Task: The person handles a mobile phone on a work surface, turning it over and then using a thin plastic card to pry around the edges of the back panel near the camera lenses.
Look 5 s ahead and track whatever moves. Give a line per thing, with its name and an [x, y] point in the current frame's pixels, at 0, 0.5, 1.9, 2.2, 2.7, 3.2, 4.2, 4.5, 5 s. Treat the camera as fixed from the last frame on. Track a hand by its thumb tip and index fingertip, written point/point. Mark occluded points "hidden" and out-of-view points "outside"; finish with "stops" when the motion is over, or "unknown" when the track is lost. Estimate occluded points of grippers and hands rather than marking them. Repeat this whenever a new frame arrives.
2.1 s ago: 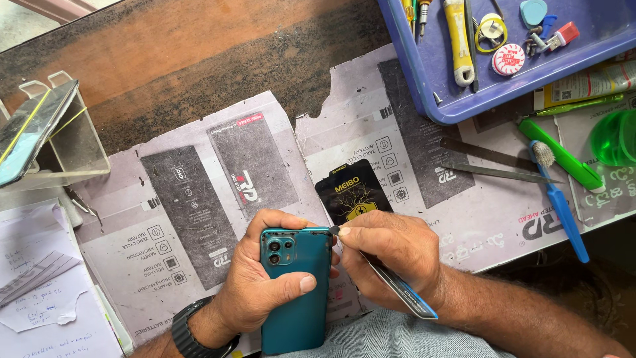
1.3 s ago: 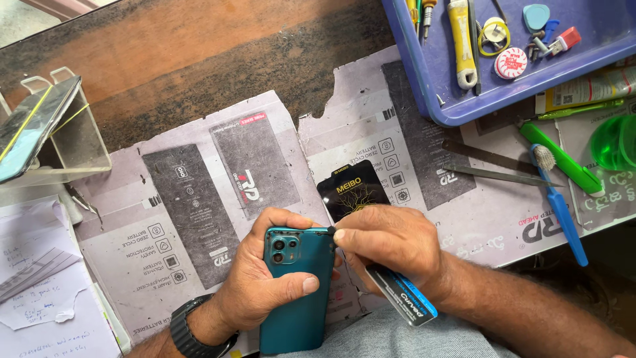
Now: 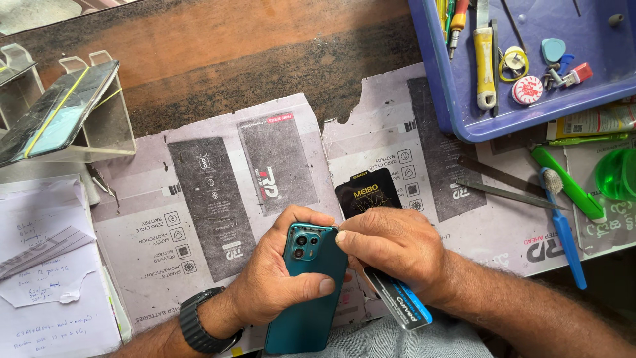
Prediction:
teal smartphone: [306, 288] [307, 289] [298, 227] [320, 268] [306, 287] [309, 267] [314, 265] [314, 270] [311, 270]
thin blue and black pry card: [390, 286] [392, 249] [398, 248] [417, 212] [436, 197] [415, 221] [405, 230] [403, 228] [401, 237]
left hand: [332, 283]/[332, 227] [332, 287]/[334, 231] [272, 224]/[244, 168] [286, 266]/[302, 213] [312, 280]/[334, 251] [309, 248]/[329, 211] [313, 244]/[333, 209] [316, 246]/[336, 213] [316, 244]/[337, 214]
right hand: [341, 257]/[342, 233] [345, 234]/[343, 223] [368, 267]/[365, 253] [384, 240]/[383, 232] [385, 220]/[381, 203] [366, 223]/[375, 203] [351, 218]/[370, 201] [350, 215]/[368, 200] [350, 220]/[362, 207]

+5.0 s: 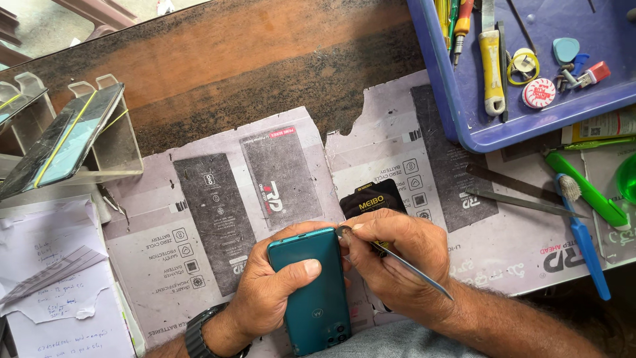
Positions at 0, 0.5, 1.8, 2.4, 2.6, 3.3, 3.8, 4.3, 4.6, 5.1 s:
thin blue and black pry card: [399, 259] [405, 238] [408, 241] [410, 228] [408, 219] [411, 235] [410, 244] [409, 245] [410, 247] [404, 253]
left hand: [314, 264]/[337, 231] [313, 263]/[338, 234] [314, 268]/[339, 248] [313, 268]/[337, 244] [313, 270]/[338, 247] [317, 270]/[338, 251] [321, 270]/[339, 253] [323, 272]/[339, 260] [325, 274]/[339, 265] [325, 277]/[341, 270]
right hand: [348, 240]/[358, 229] [355, 234]/[364, 221] [354, 238]/[367, 226] [368, 239]/[361, 220] [367, 243]/[360, 238] [360, 243]/[355, 258] [358, 245]/[354, 256] [355, 246]/[354, 249] [354, 251]/[357, 251] [354, 256]/[355, 246]

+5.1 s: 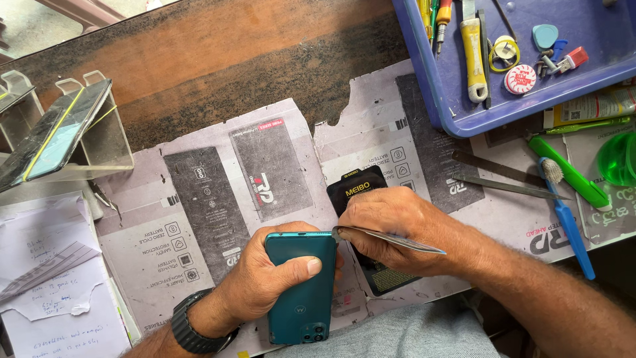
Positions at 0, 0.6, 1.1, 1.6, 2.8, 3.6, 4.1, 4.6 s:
thin blue and black pry card: [392, 238] [391, 238] [400, 236] [400, 244] [393, 242] [382, 221] [394, 227] [391, 239]
right hand: [343, 242]/[344, 233] [341, 242]/[342, 232] [345, 245]/[346, 246] [344, 245]/[344, 249] [340, 249]/[344, 240] [342, 247]/[344, 238] [347, 245]/[351, 239] [346, 246]/[352, 238]

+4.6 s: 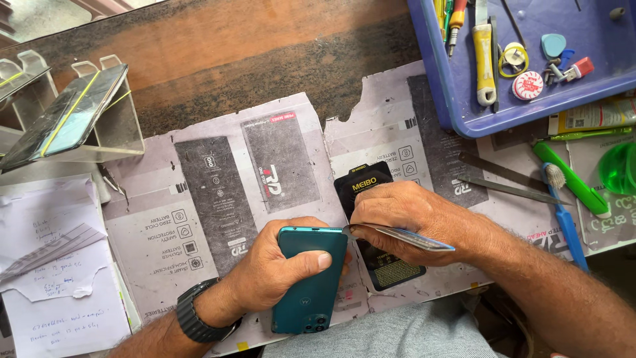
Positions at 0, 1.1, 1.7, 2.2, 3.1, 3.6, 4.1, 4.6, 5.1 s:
teal smartphone: [308, 280] [299, 290] [300, 284] [303, 277] [306, 275] [312, 273] [316, 278] [315, 276] [318, 272]
thin blue and black pry card: [400, 235] [411, 229] [405, 243] [409, 227] [407, 213] [415, 222] [414, 234] stops
left hand: [327, 260]/[340, 253] [316, 289]/[342, 267] [319, 274]/[341, 270] [313, 256]/[341, 249] [319, 265]/[341, 243] [326, 254]/[348, 251] [333, 264]/[353, 255] [334, 263]/[353, 256] [329, 249]/[352, 240]
right hand: [356, 240]/[362, 233] [368, 256]/[374, 249] [358, 256]/[369, 249] [352, 235]/[360, 237] [364, 233]/[366, 240] [367, 233]/[373, 234] [369, 243]/[376, 238] [367, 243]/[374, 238] [364, 236]/[366, 240]

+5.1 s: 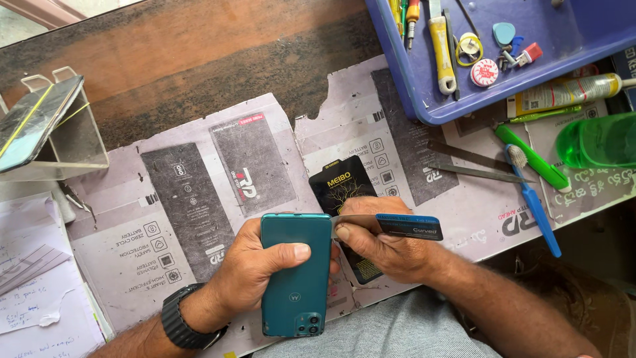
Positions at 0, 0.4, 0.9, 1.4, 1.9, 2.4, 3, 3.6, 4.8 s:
thin blue and black pry card: [388, 226] [387, 219] [391, 209] [392, 229] [384, 228] [382, 231] [383, 218] [383, 222] [373, 227]
left hand: [304, 249]/[327, 239] [304, 248]/[327, 236] [312, 256]/[330, 242] [311, 259]/[330, 246] [311, 261]/[330, 252] [314, 265]/[331, 257] [312, 257]/[330, 247] [316, 258]/[333, 248] [319, 267]/[333, 262]
right hand: [338, 233]/[342, 237] [341, 231]/[339, 241] [355, 229]/[350, 234] [352, 236]/[359, 232] [348, 235]/[354, 228] [348, 240]/[355, 231] [345, 233]/[351, 237] [356, 234]/[363, 229] [344, 238]/[353, 231]

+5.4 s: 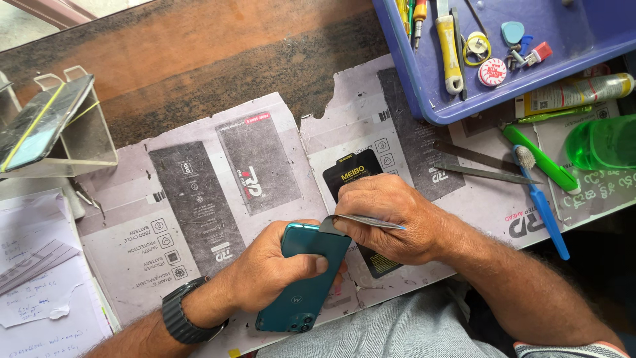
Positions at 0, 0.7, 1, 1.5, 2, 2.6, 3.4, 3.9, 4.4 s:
thin blue and black pry card: [363, 220] [352, 203] [357, 213] [356, 223] [326, 223] [348, 207] [388, 219] [391, 226] [384, 237]
right hand: [338, 231]/[345, 226] [336, 231]/[342, 229] [329, 240]/[337, 234] [324, 239]/[334, 233] [318, 239]/[322, 230] [335, 249]/[343, 245] [344, 234]/[355, 229] [346, 239]/[357, 234] [336, 245]/[345, 238]

